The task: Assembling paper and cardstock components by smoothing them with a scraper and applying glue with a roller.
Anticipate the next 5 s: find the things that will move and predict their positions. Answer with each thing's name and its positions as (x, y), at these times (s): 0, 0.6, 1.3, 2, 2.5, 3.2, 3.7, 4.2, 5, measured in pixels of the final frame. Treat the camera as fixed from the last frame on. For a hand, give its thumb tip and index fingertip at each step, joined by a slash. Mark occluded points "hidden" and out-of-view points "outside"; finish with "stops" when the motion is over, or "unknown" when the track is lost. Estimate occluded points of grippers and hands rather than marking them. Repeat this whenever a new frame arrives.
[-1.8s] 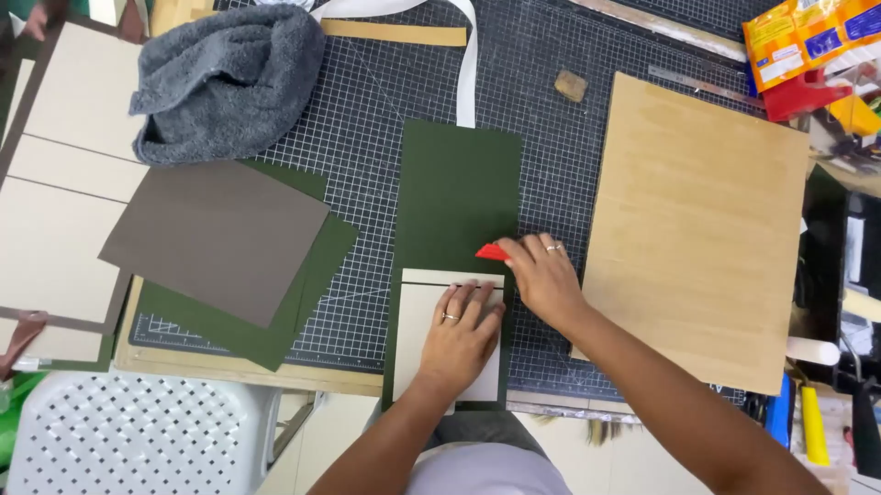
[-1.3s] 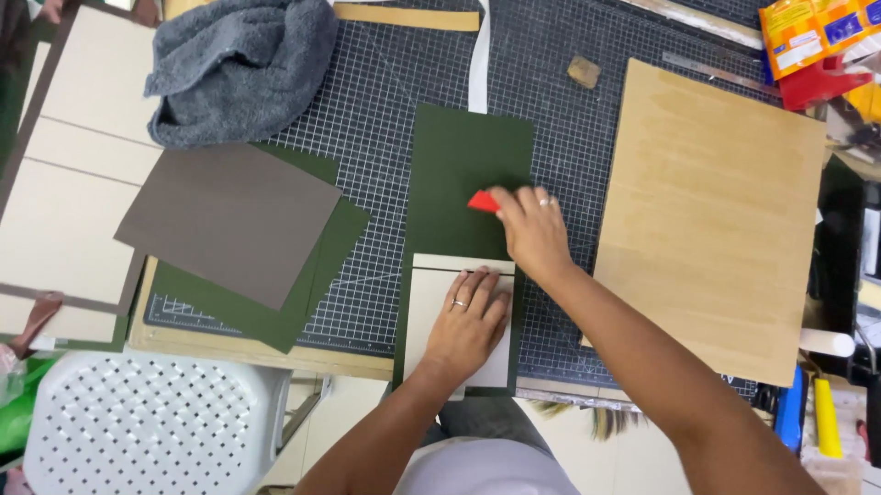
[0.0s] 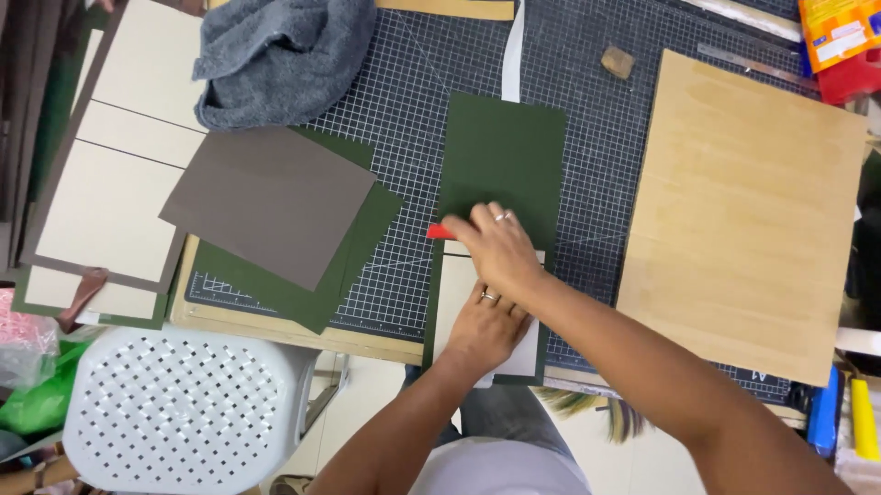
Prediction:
red plastic scraper: (440, 232) (441, 236) (527, 222) (520, 224) (522, 142) (550, 86) (518, 124) (505, 92) (480, 123)
left hand: (532, 321)/(532, 297) (531, 323)/(531, 298) (520, 319)/(528, 290) (528, 294)/(513, 268) (530, 293)/(515, 270) (531, 291)/(514, 268) stops
right hand: (460, 238)/(449, 224) (461, 244)/(447, 227) (544, 234)/(531, 206) (538, 231)/(517, 204) (538, 154)/(527, 121) (568, 101)/(559, 63) (545, 131)/(522, 104) (542, 103)/(511, 81) (513, 133)/(482, 108)

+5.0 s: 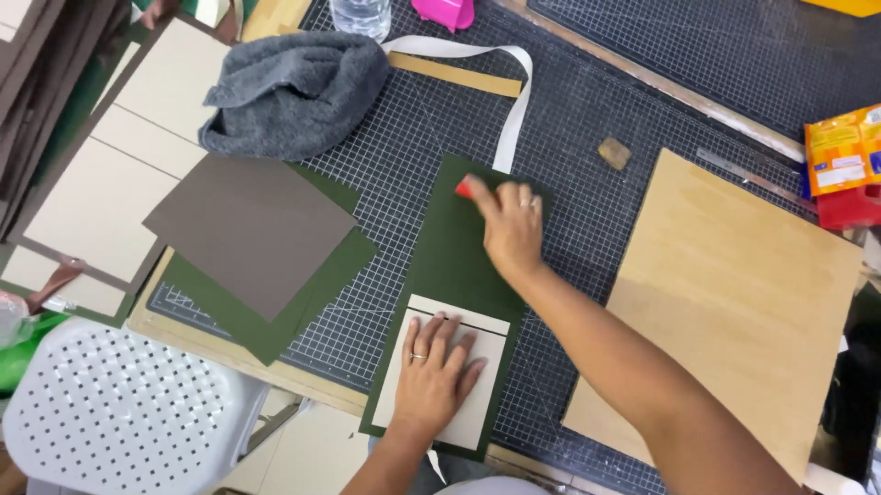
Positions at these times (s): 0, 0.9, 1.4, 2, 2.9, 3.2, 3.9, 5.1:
red plastic scraper: (467, 188) (447, 175) (434, 226) (434, 234) (462, 296) (451, 293) (520, 319) (502, 270)
left hand: (484, 360)/(471, 336) (480, 365)/(468, 341) (480, 368)/(468, 343) (482, 366)/(472, 344) (479, 365)/(467, 338) (479, 364)/(467, 336) (477, 364)/(463, 337) (489, 370)/(499, 331)
right hand: (499, 203)/(470, 175) (482, 196)/(453, 165) (475, 240)/(439, 211) (459, 245)/(439, 226) (481, 282)/(454, 290) (464, 283)/(441, 289) (544, 303)/(514, 312) (520, 279)/(507, 260)

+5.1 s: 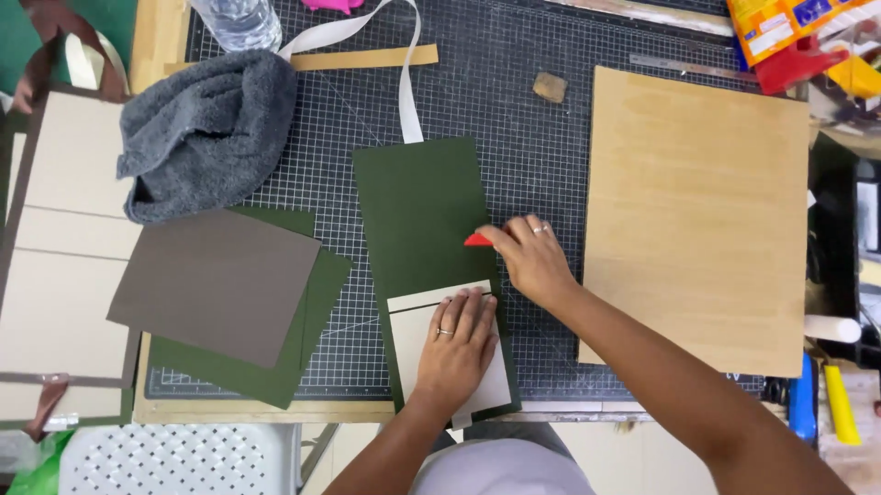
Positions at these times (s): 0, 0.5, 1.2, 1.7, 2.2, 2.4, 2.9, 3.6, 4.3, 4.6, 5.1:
red plastic scraper: (478, 241) (457, 149) (521, 457) (530, 455) (622, 216) (605, 149) (491, 214) (489, 239) (487, 214) (478, 222) (463, 238)
green cover with cream panel and white ribbons: (435, 276) (435, 276) (437, 284) (435, 293) (447, 227) (458, 213) stops
gray towel: (208, 135) (208, 135) (208, 135) (208, 135) (208, 135) (208, 135) (206, 124) (358, 147) (275, 103) (270, 109) (270, 109)
left hand: (496, 338)/(493, 299) (494, 340)/(490, 301) (400, 173)/(382, 136) (363, 171)/(345, 159) (328, 315)/(334, 294) (328, 324)/(329, 297) (192, 146)/(189, 143) (377, 188)/(374, 180) (278, 148)/(263, 119) (435, 292)/(426, 253) (437, 273)/(417, 226)
right hand: (497, 244)/(479, 229) (480, 151)/(462, 139) (498, 422)/(491, 432) (502, 427)/(518, 450) (576, 211)/(578, 208) (579, 144)/(594, 144) (475, 179)/(469, 154) (469, 205)/(471, 166) (483, 184)/(476, 174) (479, 241)/(488, 199) (464, 256)/(473, 216)

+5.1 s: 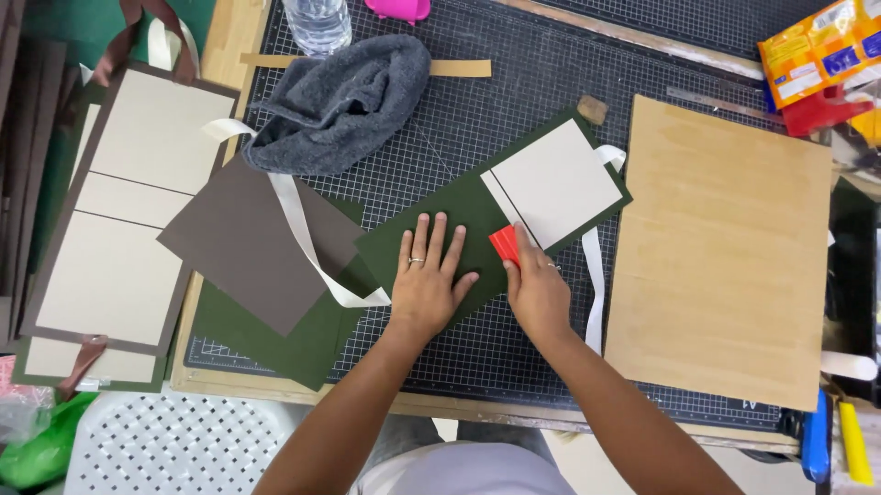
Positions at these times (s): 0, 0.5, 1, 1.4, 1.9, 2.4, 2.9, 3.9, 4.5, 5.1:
red plastic scraper: (507, 245) (505, 246) (493, 230) (481, 212) (465, 185) (479, 208) (514, 262) (549, 221) (549, 220) (536, 268)
left hand: (478, 276)/(462, 230) (468, 257)/(439, 207) (465, 254)/(437, 206) (464, 254)/(437, 205) (465, 254)/(439, 206) (468, 253)/(445, 204) (469, 253)/(444, 205) (529, 291)/(514, 231) (561, 336)/(552, 266) (476, 259)/(442, 218)
right hand: (506, 263)/(518, 225) (502, 265)/(514, 256) (493, 247)/(507, 240) (483, 228)/(495, 224) (466, 203)/(480, 195) (483, 225)/(492, 218) (513, 280)/(528, 270) (552, 234)/(555, 196) (552, 234)/(553, 197) (546, 271)/(527, 252)

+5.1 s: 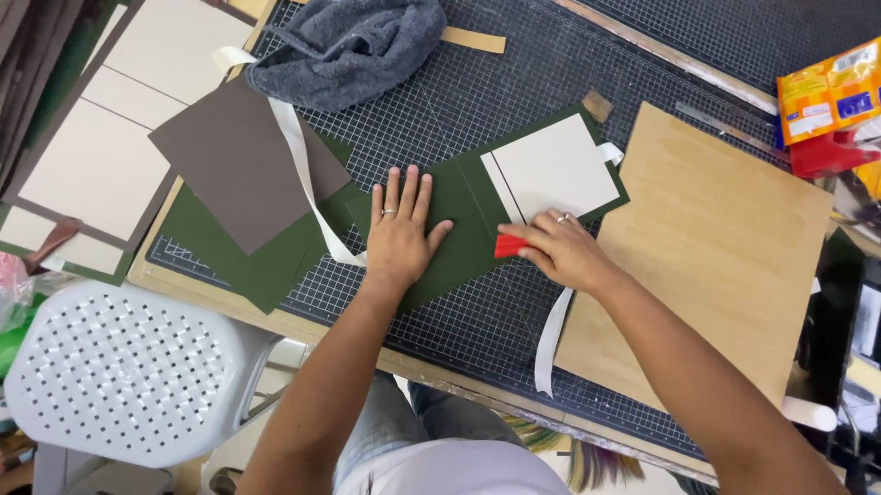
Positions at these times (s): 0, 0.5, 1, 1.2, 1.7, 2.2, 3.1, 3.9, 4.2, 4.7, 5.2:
red plastic scraper: (509, 245) (471, 184) (458, 157) (474, 199) (499, 251) (502, 256) (495, 258) (451, 145) (477, 181) (461, 154) (480, 179)
right hand: (518, 250)/(504, 228) (479, 190)/(470, 167) (466, 163)/(461, 143) (484, 202)/(476, 184) (509, 251)/(501, 236) (512, 254)/(506, 242) (502, 263)/(495, 244) (458, 154)/(457, 131) (485, 189)/(486, 169) (467, 161)/(466, 141) (489, 180)/(484, 163)

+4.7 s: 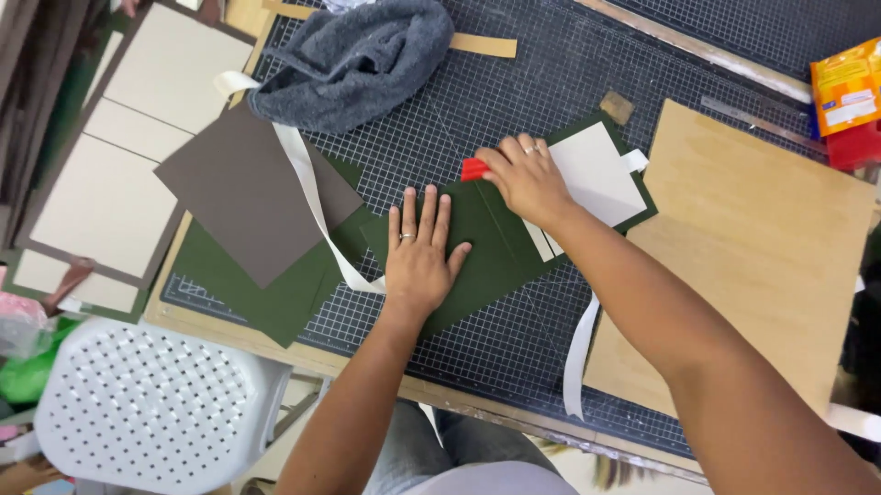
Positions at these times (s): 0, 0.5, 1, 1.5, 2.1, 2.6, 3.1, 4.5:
red plastic scraper: (475, 169) (495, 193) (485, 175) (485, 176) (502, 212) (526, 257) (524, 276) (533, 256)
right hand: (482, 176)/(479, 154) (505, 195)/(499, 176) (494, 177)/(491, 160) (495, 178)/(491, 161) (512, 212)/(507, 198) (538, 255)/(532, 245) (537, 276)/(528, 263) (539, 263)/(535, 246)

